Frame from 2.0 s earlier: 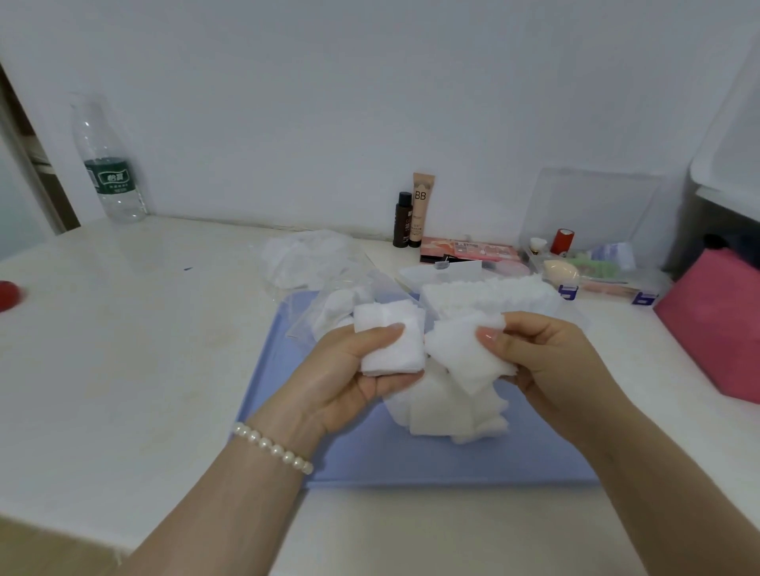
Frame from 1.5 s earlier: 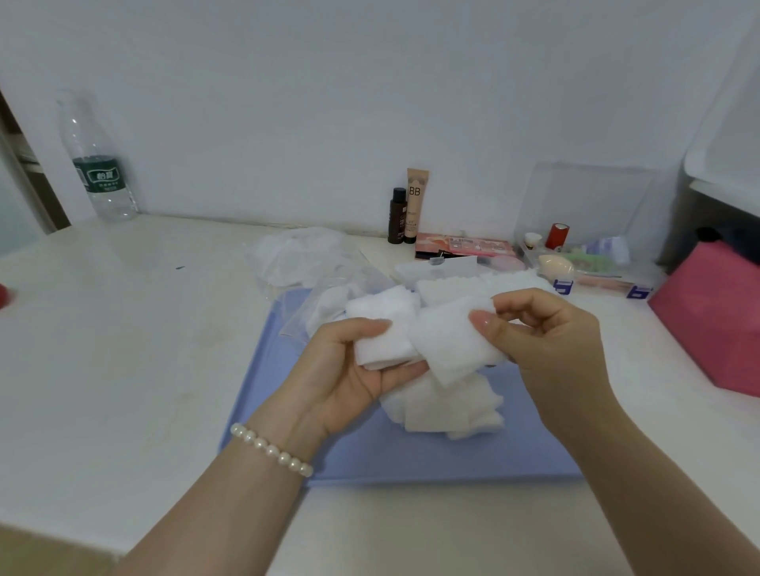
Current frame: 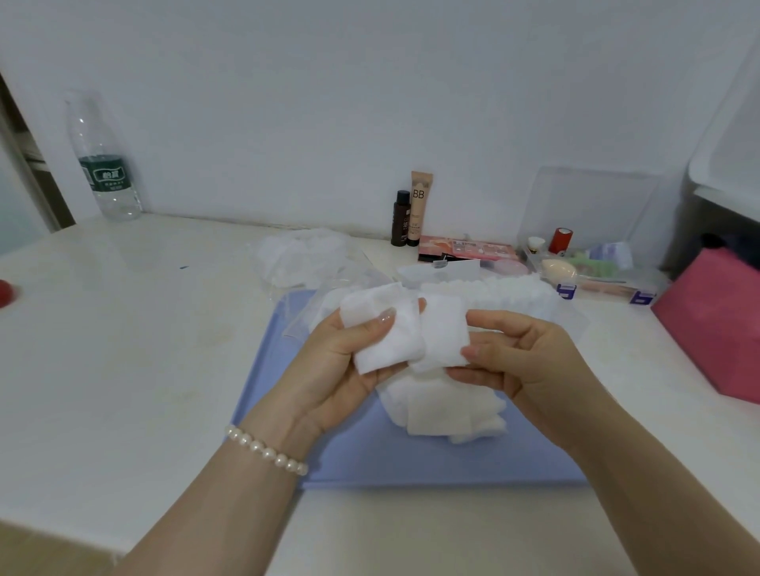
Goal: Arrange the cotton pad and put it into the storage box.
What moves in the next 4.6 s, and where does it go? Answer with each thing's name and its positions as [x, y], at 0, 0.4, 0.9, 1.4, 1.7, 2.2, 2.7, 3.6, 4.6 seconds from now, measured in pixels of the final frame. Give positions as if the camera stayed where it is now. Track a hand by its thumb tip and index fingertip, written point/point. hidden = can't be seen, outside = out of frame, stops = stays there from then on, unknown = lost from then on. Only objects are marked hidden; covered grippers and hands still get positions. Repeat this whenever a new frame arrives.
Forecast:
stack of white cotton pads: [382, 327] [385, 328] [381, 324] [381, 325] [383, 327] [390, 332] [390, 331] [397, 339] [414, 341]
small bunch of white cotton pads: [442, 333] [445, 336] [443, 330] [443, 332] [445, 332] [450, 332] [464, 337] [478, 320] [430, 334]
left hand: [398, 315]/[416, 297] [401, 318]/[419, 300] [396, 314]/[422, 300] [397, 314]/[423, 301] [401, 315]/[427, 301] [411, 319]/[428, 305] [417, 321]/[429, 309] [412, 330]/[430, 317] [385, 292]/[439, 312]
right hand: [462, 354]/[455, 322] [462, 342]/[465, 327] [464, 341]/[473, 324] [461, 346]/[471, 332] [460, 345]/[470, 335] [458, 346]/[447, 346] [455, 348]/[459, 341] [471, 326]/[461, 311] [433, 333]/[439, 353]

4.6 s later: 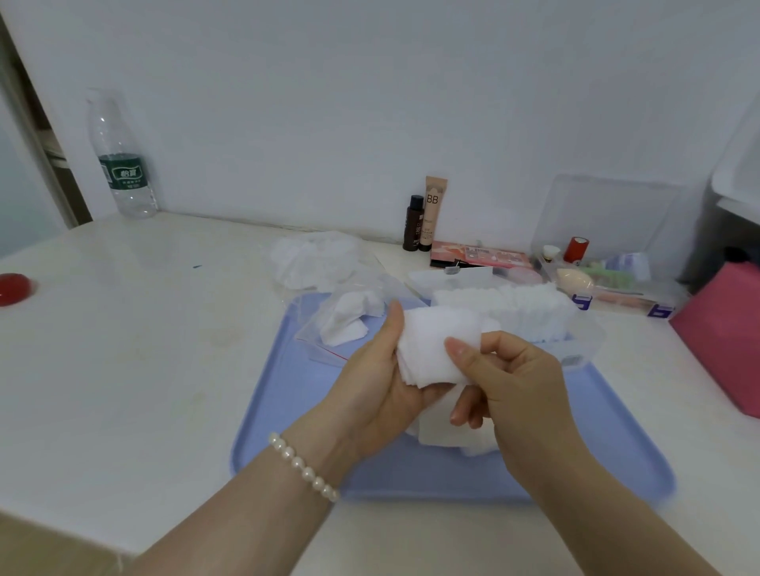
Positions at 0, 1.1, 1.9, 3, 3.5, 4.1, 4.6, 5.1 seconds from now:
stack of white cotton pads: [427, 349] [437, 343] [437, 354] [452, 370] [458, 374] [382, 333] [406, 354] [426, 375]
small bunch of white cotton pads: [445, 343] [518, 311] hidden hidden hidden hidden hidden hidden
white cotton pad: [445, 422] [445, 422] [445, 422] [445, 422] [445, 422] [445, 422] [463, 421] [472, 399]
left hand: [400, 299]/[453, 320] [411, 314]/[451, 324] [455, 345]/[469, 332] [481, 383]/[504, 364] [469, 437]/[501, 370] [391, 305]/[410, 308] [410, 322]/[427, 329] [461, 377]/[472, 375]
right hand: [449, 342]/[454, 362] [530, 294]/[524, 327] [460, 324]/[473, 345] [444, 340]/[445, 350] [443, 352]/[446, 348] [475, 373]/[490, 379] [456, 416]/[482, 409] [467, 366]/[467, 299]

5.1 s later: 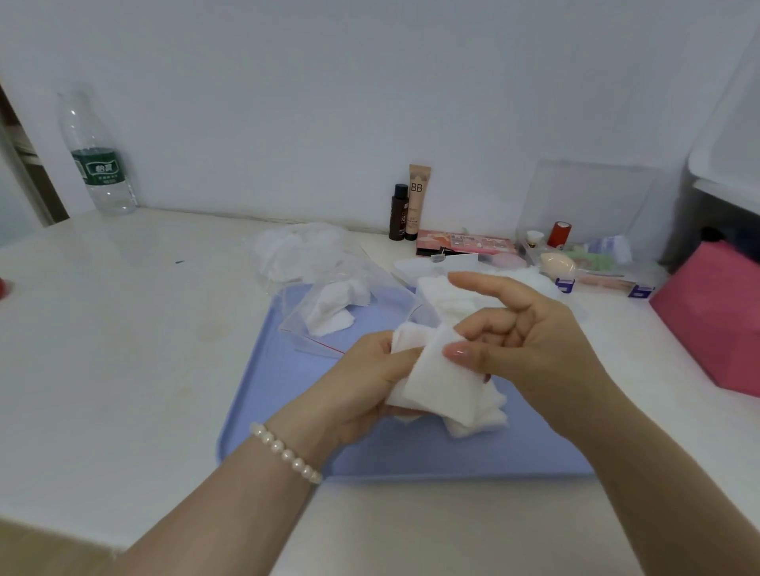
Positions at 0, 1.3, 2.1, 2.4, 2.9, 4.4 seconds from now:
stack of white cotton pads: [411, 360] [433, 349] [437, 343] [446, 338] [447, 360] [382, 319]
white cotton pad: [448, 376] [443, 365] [444, 347] [473, 359] [464, 382] hidden
left hand: [444, 361]/[456, 359] [461, 362]/[456, 334] [471, 395]/[451, 319] [424, 321]/[442, 307] [422, 350]/[449, 322] [391, 315]/[393, 298]
right hand: [449, 348]/[447, 283] [465, 332]/[469, 304] [452, 376]/[446, 350] [473, 369]/[478, 351] [453, 372]/[451, 341] [481, 349]/[486, 357]

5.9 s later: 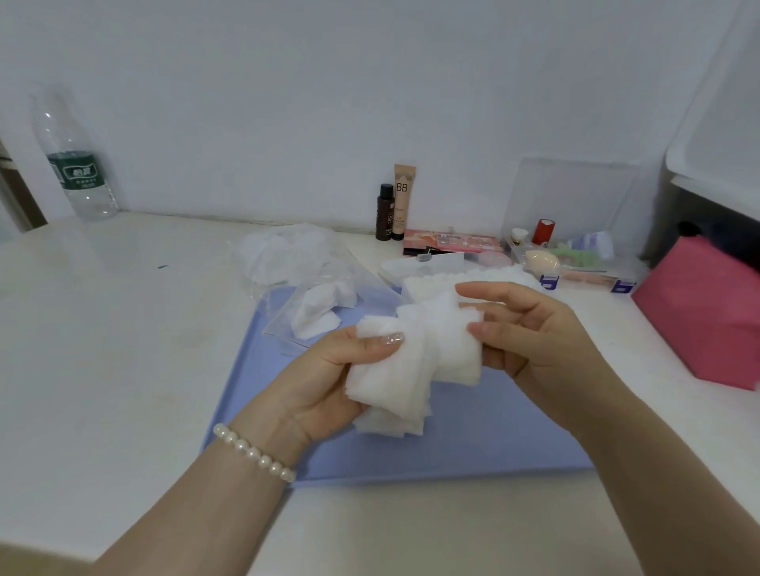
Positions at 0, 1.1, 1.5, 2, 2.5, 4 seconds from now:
stack of white cotton pads: [389, 366] [403, 359] [395, 360] [405, 358] [395, 340] [408, 343]
small pile of white cotton pads: [451, 341] [454, 329] [431, 324] [408, 349] [453, 327] hidden
left hand: [416, 357]/[432, 337] [413, 339]/[439, 334] [410, 341]/[411, 335] [397, 318]/[437, 346] [402, 325]/[421, 310] [415, 324]/[442, 325]
right hand: [468, 328]/[453, 291] [459, 316]/[455, 340] [450, 320]/[431, 332] [417, 337]/[432, 349] [481, 287]/[506, 306] [421, 322]/[418, 340]

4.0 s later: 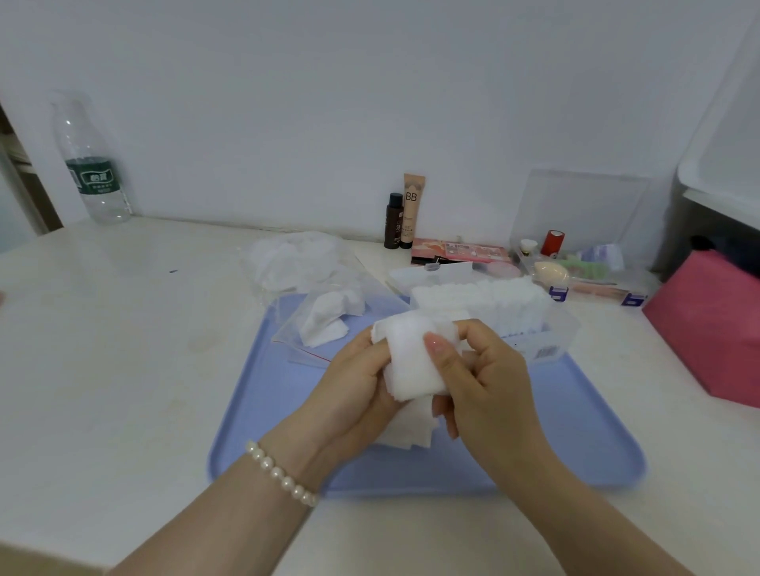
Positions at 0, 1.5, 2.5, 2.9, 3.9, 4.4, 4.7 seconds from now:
stack of white cotton pads: [418, 354] [523, 287] [485, 322] hidden hidden hidden hidden
loose bunch of white cotton pads: [406, 425] [406, 425] [406, 425] [406, 425] [406, 425] [393, 410] [420, 380]
left hand: [425, 335]/[452, 337] [493, 302]/[497, 237] [475, 343]/[486, 338] [471, 334]/[477, 327] [378, 362]/[368, 375] [387, 424]/[383, 369] [406, 372]/[388, 327]
right hand: [431, 334]/[428, 352] [515, 276]/[537, 261] [499, 319]/[507, 280] [480, 329]/[503, 318] [457, 340]/[482, 353] [409, 404]/[422, 397] [431, 375]/[446, 366]

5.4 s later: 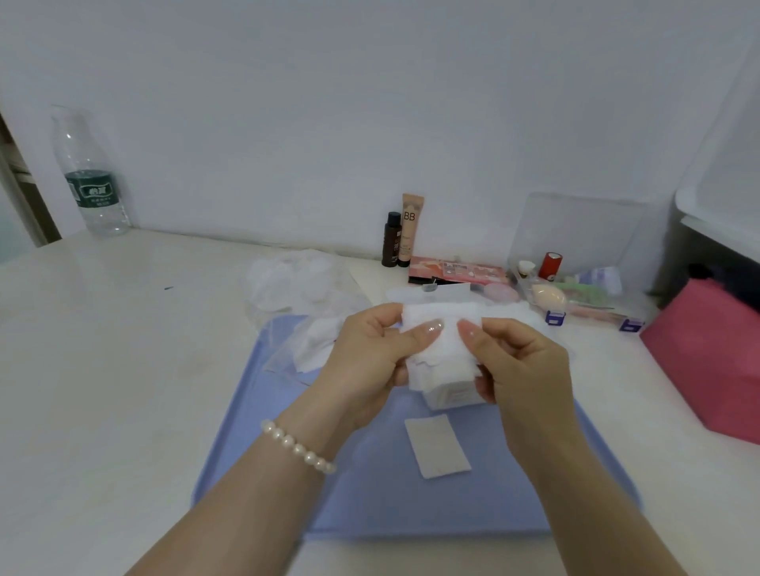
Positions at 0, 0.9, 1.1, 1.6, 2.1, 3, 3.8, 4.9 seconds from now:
loose bunch of white cotton pads: [442, 344] [440, 362] [458, 346] [434, 360] [427, 371] [406, 370] [542, 340] [537, 355]
left hand: [441, 330]/[442, 317] [431, 389]/[450, 352] [426, 365]/[443, 344] [407, 341]/[440, 337] [418, 325]/[450, 344] [412, 355]/[417, 332] [429, 345]/[434, 331] [433, 350]/[431, 332]
right hand: [461, 323]/[461, 330] [453, 330]/[469, 363] [503, 315]/[490, 336] [454, 333]/[449, 353] [433, 348]/[448, 362] [444, 400]/[460, 396] [531, 326]/[550, 321] [513, 341]/[528, 346]

